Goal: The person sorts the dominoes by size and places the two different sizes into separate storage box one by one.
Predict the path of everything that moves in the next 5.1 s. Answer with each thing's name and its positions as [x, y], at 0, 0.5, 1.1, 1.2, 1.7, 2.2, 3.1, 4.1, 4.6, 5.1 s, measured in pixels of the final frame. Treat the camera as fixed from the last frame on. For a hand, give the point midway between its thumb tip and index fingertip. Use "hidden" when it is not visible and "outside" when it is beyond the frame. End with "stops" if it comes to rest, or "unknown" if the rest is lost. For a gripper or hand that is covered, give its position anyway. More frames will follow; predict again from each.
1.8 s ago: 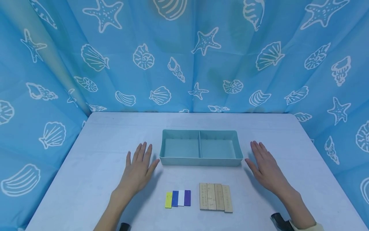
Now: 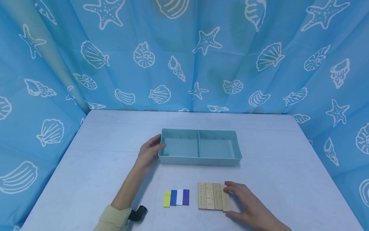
large wooden domino: [226, 198] [226, 198] [226, 198] [226, 198] [230, 195] [231, 178] [211, 144] [202, 148] stops
right hand: [223, 198] [224, 198] [224, 197] [224, 198] [229, 194] [231, 178] [211, 145] [203, 148] [202, 147] [217, 144]

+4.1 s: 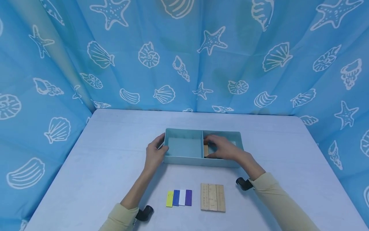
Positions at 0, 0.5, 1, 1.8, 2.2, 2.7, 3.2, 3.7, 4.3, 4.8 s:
large wooden domino: [221, 198] [221, 198] [221, 198] [221, 198] [221, 198] [221, 197] [221, 197] [226, 191] [231, 157] [218, 145]
right hand: [207, 149] [206, 148] [220, 145] [225, 194] [220, 198] [219, 197] [219, 196] [225, 190] [232, 157] [218, 145]

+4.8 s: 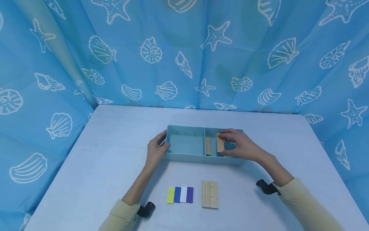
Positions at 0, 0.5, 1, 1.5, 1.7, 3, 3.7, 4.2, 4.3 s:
large wooden domino: [220, 143] [215, 146] stops
right hand: [220, 143] [215, 145] stops

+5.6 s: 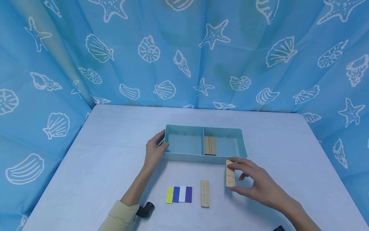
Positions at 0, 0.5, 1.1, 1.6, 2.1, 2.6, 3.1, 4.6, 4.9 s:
large wooden domino: [230, 173] [229, 146] [214, 142] [209, 144] stops
right hand: [229, 175] [230, 152] [214, 145] [210, 147] [207, 147] [208, 148] [212, 143] [205, 198] [204, 198]

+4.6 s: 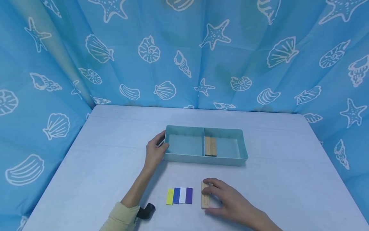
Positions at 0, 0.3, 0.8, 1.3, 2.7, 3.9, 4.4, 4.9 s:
large wooden domino: [205, 194] [205, 194] [205, 195] [205, 195] [220, 144] [214, 145] stops
right hand: [205, 199] [205, 199] [205, 199] [205, 199] [221, 149] [214, 148] stops

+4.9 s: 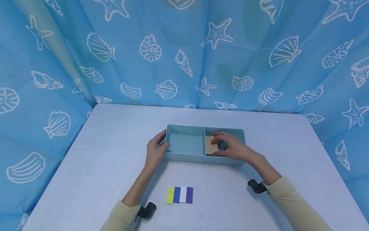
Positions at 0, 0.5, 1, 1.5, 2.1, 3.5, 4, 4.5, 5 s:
small yellow domino: [170, 195] [170, 195] [170, 195] [170, 195] [170, 195] [170, 196] [171, 193] [173, 188] [179, 178]
left hand: [171, 136] [171, 135] [171, 136] [172, 133] [178, 158] [176, 195] [175, 193] [178, 188] [184, 180]
right hand: [213, 148] [213, 148] [213, 147] [216, 141] [243, 126] [244, 135] stops

